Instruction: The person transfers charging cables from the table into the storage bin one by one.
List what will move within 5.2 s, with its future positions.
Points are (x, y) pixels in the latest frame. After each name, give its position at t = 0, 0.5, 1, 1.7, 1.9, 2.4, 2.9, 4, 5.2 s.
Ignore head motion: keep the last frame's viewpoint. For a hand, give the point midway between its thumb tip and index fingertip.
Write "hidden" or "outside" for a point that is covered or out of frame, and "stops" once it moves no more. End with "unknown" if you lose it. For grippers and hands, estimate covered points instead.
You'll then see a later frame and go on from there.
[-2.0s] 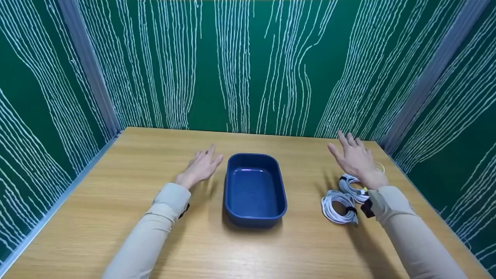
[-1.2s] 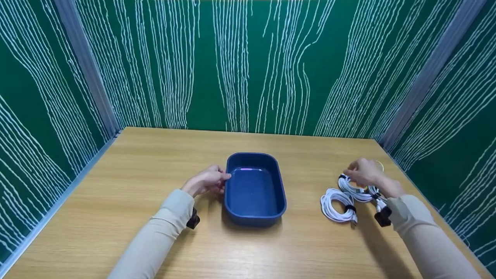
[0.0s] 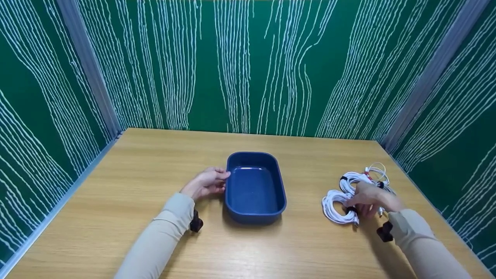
thick white coiled cable: (339, 207) (339, 205) (335, 195) (324, 183) (321, 180) (313, 172) (304, 168) (282, 162) (262, 162)
right hand: (358, 206) (355, 199) (352, 191) (341, 179) (338, 176) (330, 169) (320, 164) (300, 158) (279, 158)

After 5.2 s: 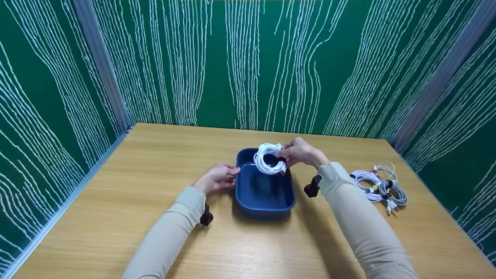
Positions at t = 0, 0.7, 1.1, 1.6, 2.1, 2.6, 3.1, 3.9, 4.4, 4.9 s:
thick white coiled cable: (270, 159) (261, 160) (259, 162) (256, 165) (256, 174) stops
right hand: (287, 155) (278, 157) (275, 158) (273, 160) (277, 150) (305, 135) (338, 139) (381, 149) (412, 164) (410, 184)

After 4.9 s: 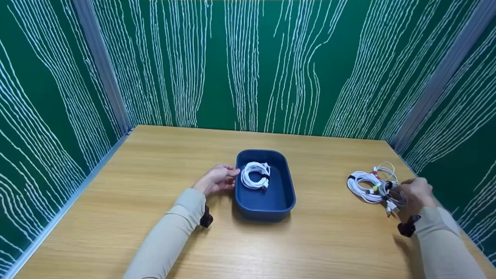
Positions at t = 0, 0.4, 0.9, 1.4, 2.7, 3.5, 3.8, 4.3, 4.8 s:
grey coiled cable: (394, 195) (394, 195) (395, 193) hidden (394, 186) (389, 179) (383, 177) (372, 174) (359, 171)

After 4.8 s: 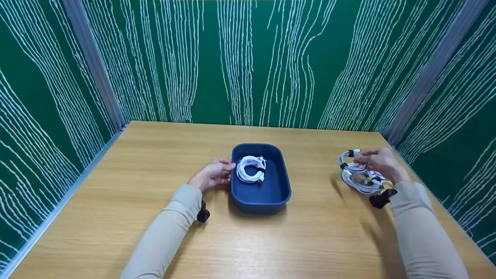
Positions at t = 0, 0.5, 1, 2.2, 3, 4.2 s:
grey coiled cable: (353, 162) (342, 158) (329, 156) (302, 154) (281, 154) (265, 169)
right hand: (366, 155) (355, 151) (342, 148) (314, 146) (292, 146) (279, 147)

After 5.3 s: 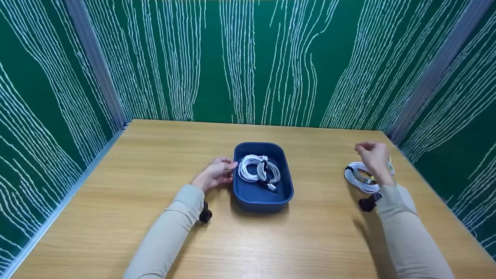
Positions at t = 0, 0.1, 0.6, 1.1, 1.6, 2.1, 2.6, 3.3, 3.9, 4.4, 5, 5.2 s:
small white looped cable: (393, 189) (393, 189) (393, 189) (393, 189) (393, 189) (391, 190) (390, 192) (388, 185) (370, 173) (353, 167) (334, 160) (331, 157)
right hand: (367, 144) (372, 146) (400, 170) (399, 184) (397, 185) (398, 187) (399, 186) (400, 182) (384, 170) (369, 162) (348, 156) (344, 154)

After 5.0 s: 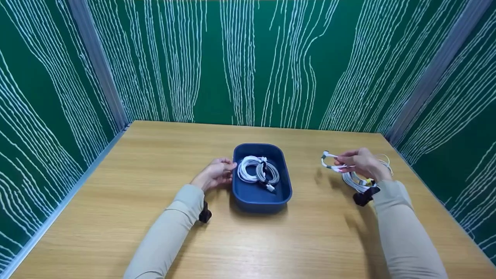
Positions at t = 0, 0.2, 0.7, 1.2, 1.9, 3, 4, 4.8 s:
small white looped cable: (332, 161) (329, 159) (318, 156) (308, 153) (290, 149) (274, 150) (270, 153) (270, 153)
right hand: (346, 158) (343, 156) (333, 152) (322, 148) (305, 144) (288, 144) (301, 136) (366, 151)

